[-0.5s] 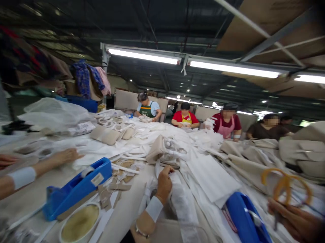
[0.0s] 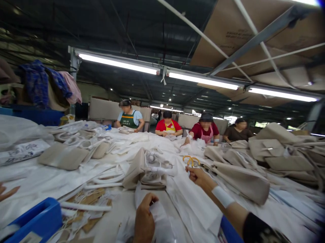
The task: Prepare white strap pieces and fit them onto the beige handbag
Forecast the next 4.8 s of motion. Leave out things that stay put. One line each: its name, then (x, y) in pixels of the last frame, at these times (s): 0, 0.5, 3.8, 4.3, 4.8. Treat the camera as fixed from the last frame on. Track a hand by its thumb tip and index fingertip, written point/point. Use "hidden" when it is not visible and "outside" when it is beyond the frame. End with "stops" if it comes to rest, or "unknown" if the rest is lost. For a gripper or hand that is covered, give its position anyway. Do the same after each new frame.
white translucent wrapping strip: (160, 219) (165, 227) hidden hidden (145, 199)
left hand: (153, 210)/(158, 206) (152, 210)/(157, 204) (145, 204)/(145, 210) (148, 211)/(148, 213) (152, 216)/(153, 216)
right hand: (185, 165)/(187, 169) (164, 188)/(165, 186) unknown

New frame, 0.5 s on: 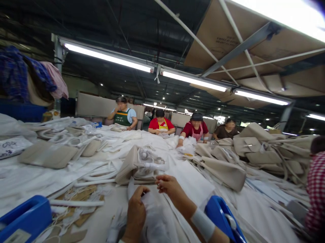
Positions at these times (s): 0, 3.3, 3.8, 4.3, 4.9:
white translucent wrapping strip: (156, 215) hidden hidden (138, 193) (135, 196)
crumpled translucent wrapping sheet: (188, 146) (188, 146) (188, 146) (188, 146) (147, 162)
left hand: (145, 201)/(150, 195) (138, 197)/(138, 202) (140, 203)/(141, 205) (145, 207)/(146, 207) (143, 214)/(148, 208)

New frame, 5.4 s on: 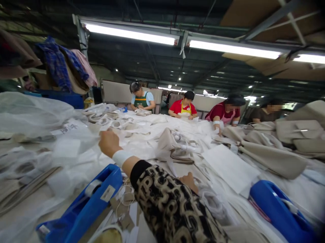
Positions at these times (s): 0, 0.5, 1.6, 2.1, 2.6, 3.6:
white translucent wrapping strip: hidden hidden (188, 162) outside (182, 163) (219, 216)
crumpled translucent wrapping sheet: (76, 154) (70, 174) hidden hidden hidden hidden
right hand: (105, 140)/(103, 137) (170, 153)/(165, 151) unknown

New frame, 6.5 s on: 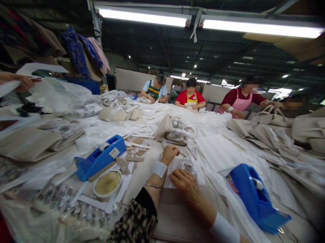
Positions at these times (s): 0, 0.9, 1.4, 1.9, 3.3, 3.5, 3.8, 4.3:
white translucent wrapping strip: (175, 169) (177, 188) (177, 183) (178, 191) outside outside (178, 218) (182, 206)
left hand: (178, 148)/(180, 154) (181, 159)/(183, 161) (180, 143)/(184, 146) (175, 209)/(187, 203) (182, 236)/(189, 210) (181, 237)/(188, 210) (174, 222)/(182, 213) (176, 220)/(179, 193)
right hand: (172, 178)/(171, 182) (184, 219)/(172, 207) (178, 223)/(171, 212) (179, 233)/(172, 214) outside outside (181, 194)/(176, 199) (178, 178)/(177, 183)

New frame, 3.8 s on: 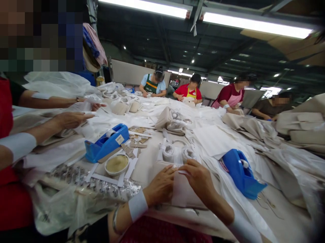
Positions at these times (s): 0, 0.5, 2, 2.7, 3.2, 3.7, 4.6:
white translucent wrapping strip: (180, 186) (183, 178) (182, 174) (178, 177) (181, 182) (180, 182) hidden
piece of clear tape: hidden hidden hidden (258, 183) (176, 161) (176, 162) hidden
left hand: (176, 190)/(183, 183) (178, 188)/(181, 168) (180, 187)/(187, 171) (180, 188)/(187, 171) (181, 195)/(183, 172) (182, 194)/(184, 172) unknown
right hand: (183, 167)/(179, 171) (179, 158)/(179, 162) (271, 168)/(268, 166) (261, 189)/(258, 193) (180, 161)/(181, 164) (177, 157)/(177, 158) (179, 136)/(178, 135)

